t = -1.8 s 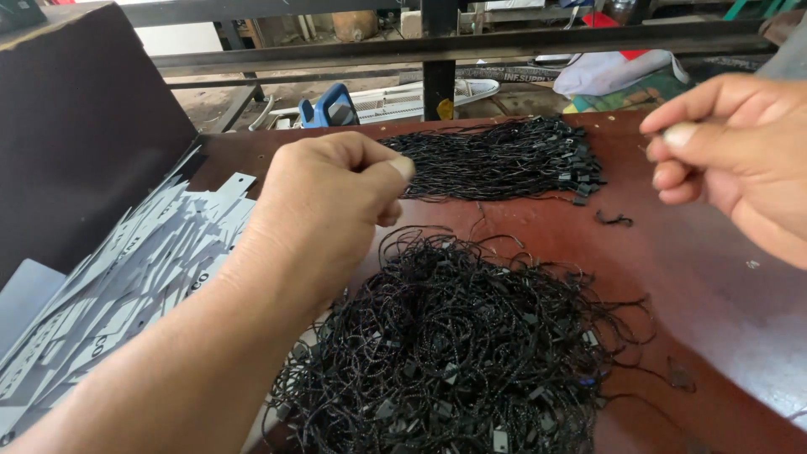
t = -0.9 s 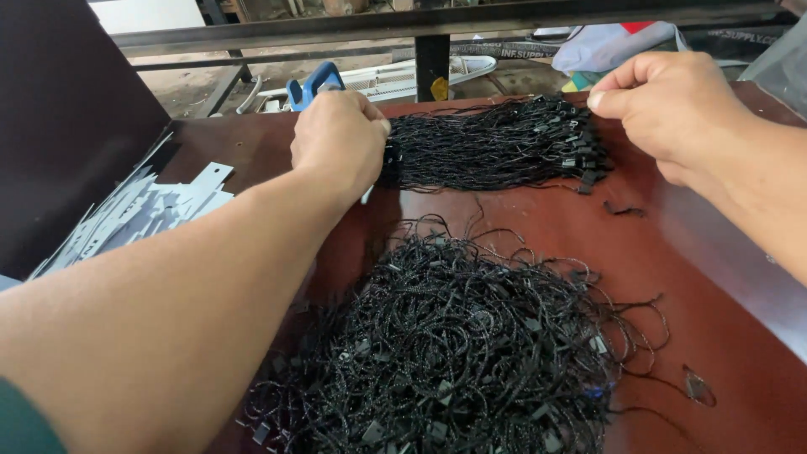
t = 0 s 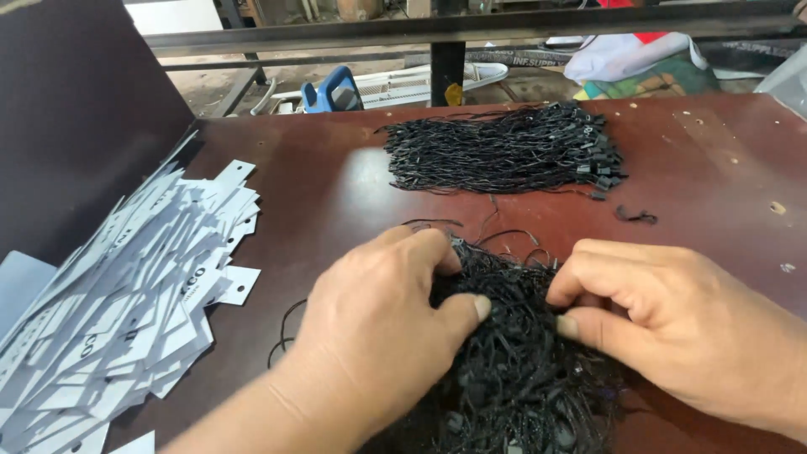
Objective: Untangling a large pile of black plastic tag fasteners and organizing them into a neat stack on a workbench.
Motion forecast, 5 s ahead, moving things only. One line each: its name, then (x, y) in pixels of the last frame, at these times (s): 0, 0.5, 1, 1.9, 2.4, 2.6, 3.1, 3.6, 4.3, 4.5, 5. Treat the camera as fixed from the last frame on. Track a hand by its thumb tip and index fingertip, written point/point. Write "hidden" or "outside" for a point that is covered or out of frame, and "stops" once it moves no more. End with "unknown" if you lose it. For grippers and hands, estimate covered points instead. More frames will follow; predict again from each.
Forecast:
black string tag fastener: hidden (485, 240) (489, 230) (563, 132) (518, 132) (513, 135) (509, 141) hidden hidden hidden hidden
left hand: (481, 307)/(446, 284) (471, 291)/(446, 287) (469, 287)/(444, 285) (420, 171)/(414, 209) (408, 145)/(407, 159) (403, 150)/(413, 160) (405, 152)/(415, 161) (499, 297)/(456, 296) (478, 306)/(453, 286) (480, 304)/(454, 287) (498, 284)/(458, 272)
right hand: (563, 316)/(564, 322) (512, 228)/(492, 228) (521, 197)/(520, 208) (725, 77)/(709, 80) (625, 116)/(627, 121) (616, 120)/(618, 125) (610, 130)/(604, 132) (597, 367)/(585, 339) (620, 298)/(619, 285) (600, 344)/(583, 308) (660, 280)/(650, 278)

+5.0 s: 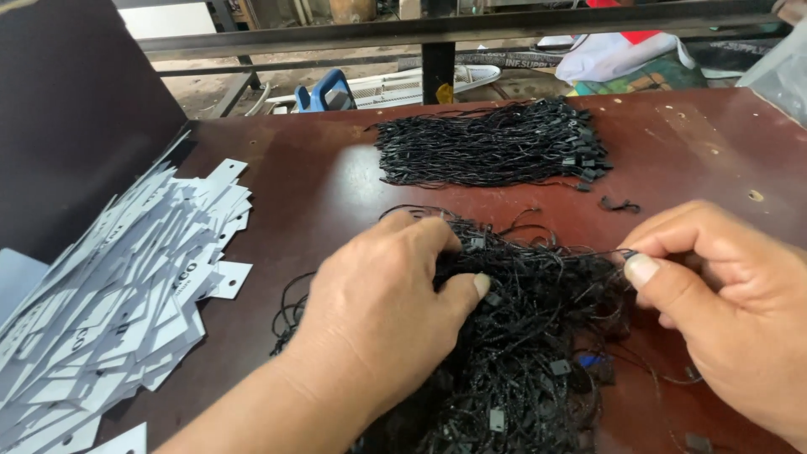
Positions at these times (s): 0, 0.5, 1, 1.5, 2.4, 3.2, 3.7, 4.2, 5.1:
black string tag fastener: (608, 256) (628, 205) (584, 122) (492, 124) hidden hidden hidden hidden hidden
black string tag fastener: hidden hidden hidden hidden hidden (544, 250) (569, 228) (588, 213) (496, 130)
left hand: (481, 271)/(443, 261) (621, 210)/(616, 233) (475, 161)/(474, 198) (389, 138)/(387, 145) (400, 145)/(413, 156) (474, 325)/(446, 303) (471, 322)/(448, 302) (557, 244)/(494, 189) (385, 140)/(382, 161)
right hand: (637, 265)/(628, 263) (637, 210)/(628, 218) (713, 71)/(718, 70) (590, 104)/(602, 111) (612, 197)/(575, 202) (570, 251)/(550, 248) (600, 203)/(601, 210) (599, 173)/(591, 163) (606, 119)/(608, 122)

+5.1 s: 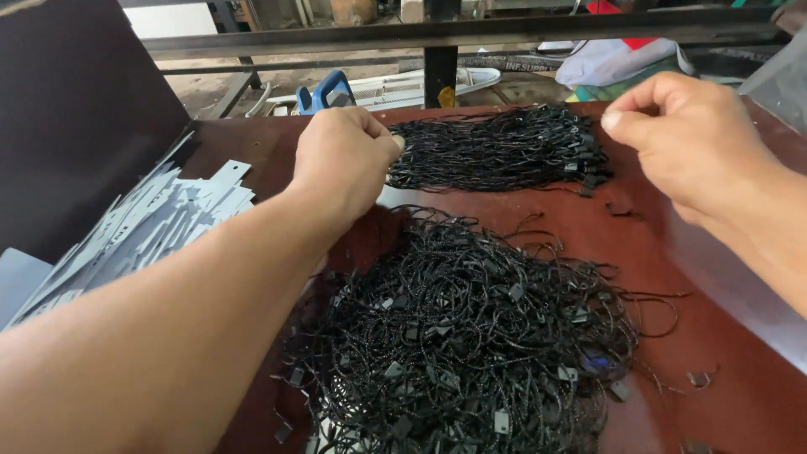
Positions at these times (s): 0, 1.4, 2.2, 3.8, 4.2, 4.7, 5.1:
black string tag fastener: hidden hidden (579, 283) (644, 144) (674, 77) (529, 142) (502, 122)
left hand: (392, 140)/(390, 161) (488, 267)/(473, 273) (488, 270)/(474, 273) (502, 228)/(493, 234) (625, 127)/(625, 162) (413, 160)/(414, 180) (406, 129)/(402, 136)
right hand: (611, 122)/(613, 125) (616, 304)/(596, 298) (607, 285)/(609, 299) unknown

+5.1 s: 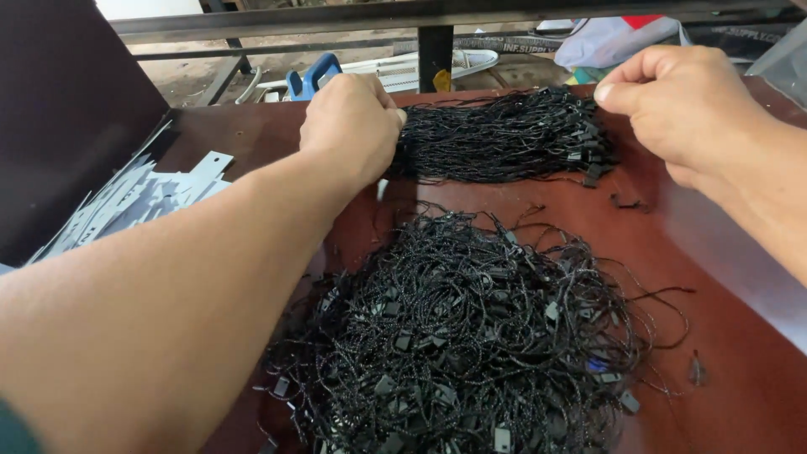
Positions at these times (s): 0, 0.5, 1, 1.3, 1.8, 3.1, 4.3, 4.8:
black string tag fastener: hidden hidden hidden hidden (535, 238) (557, 175) (496, 108) hidden
left hand: (396, 116)/(392, 124) (390, 124)/(394, 128) (466, 235)/(461, 250) (464, 235)/(459, 252) (465, 239)/(459, 253) (588, 186)/(532, 159) (387, 118)/(393, 123) (376, 128)/(390, 132)
right hand: (600, 94)/(607, 100) (618, 99)/(617, 95) (513, 237)/(503, 239) (587, 158)/(580, 176) (557, 239)/(550, 245) (565, 135)/(556, 116) (591, 92)/(599, 92) (614, 93)/(611, 87)

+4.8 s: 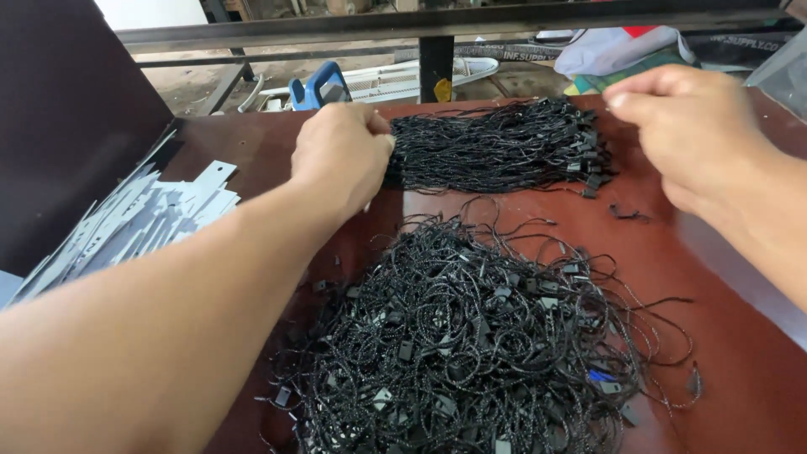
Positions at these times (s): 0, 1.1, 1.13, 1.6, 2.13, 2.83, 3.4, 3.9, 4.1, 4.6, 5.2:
black string tag fastener: hidden hidden hidden hidden (601, 277) (602, 275) (561, 251) (510, 223) (519, 231) (533, 247) (550, 264)
left hand: (377, 138)/(391, 142) (426, 249)/(429, 230) (400, 235)/(408, 218) (345, 213)/(374, 212) (408, 240)/(431, 217) (485, 394)/(457, 258) (582, 265)/(566, 265) (516, 231)/(508, 259) (523, 241)/(514, 267) (530, 259)/(522, 270) (536, 275)/(527, 284)
right hand: (612, 103)/(609, 98) (622, 290)/(583, 251) (620, 290)/(577, 256) (625, 281)/(626, 287) (643, 277)/(631, 268) (654, 272)/(653, 266) (570, 229)/(571, 250) (580, 252)/(572, 164) (562, 283)/(562, 191) (559, 273)/(558, 201) (553, 272)/(544, 244)

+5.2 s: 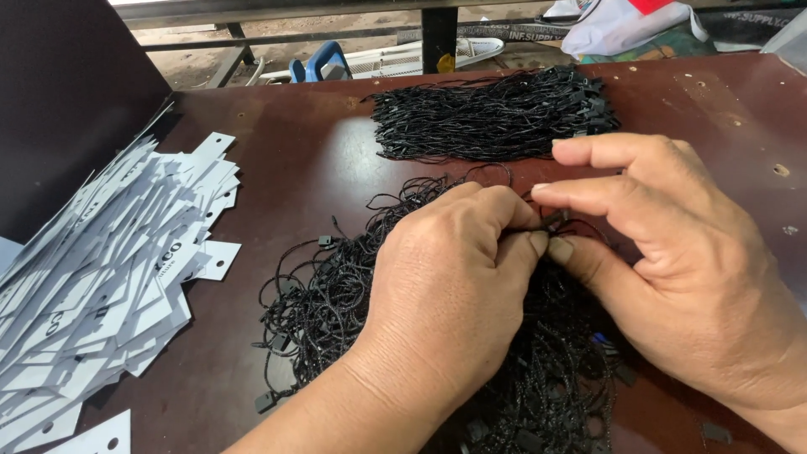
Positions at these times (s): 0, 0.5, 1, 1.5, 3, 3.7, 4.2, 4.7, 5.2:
black string tag fastener: (547, 226) (550, 233) (580, 207) (572, 217) (568, 218) (584, 201) (516, 179) (464, 192) (468, 196)
left hand: (534, 238)/(524, 248) (533, 240)/(529, 249) (572, 180)/(528, 235) (581, 234)/(571, 215) (570, 228)/(550, 246) (585, 198)/(585, 205) (459, 192)/(462, 228) (308, 193)/(322, 227) (322, 205)/(331, 235)
right hand: (551, 234)/(542, 205) (554, 229)/(545, 212) (590, 197)/(579, 194) (583, 212)/(576, 197) (585, 211)/(578, 207) (596, 197)/(596, 198) (624, 182)/(614, 187) (621, 181)/(617, 183) (622, 179)/(618, 181)

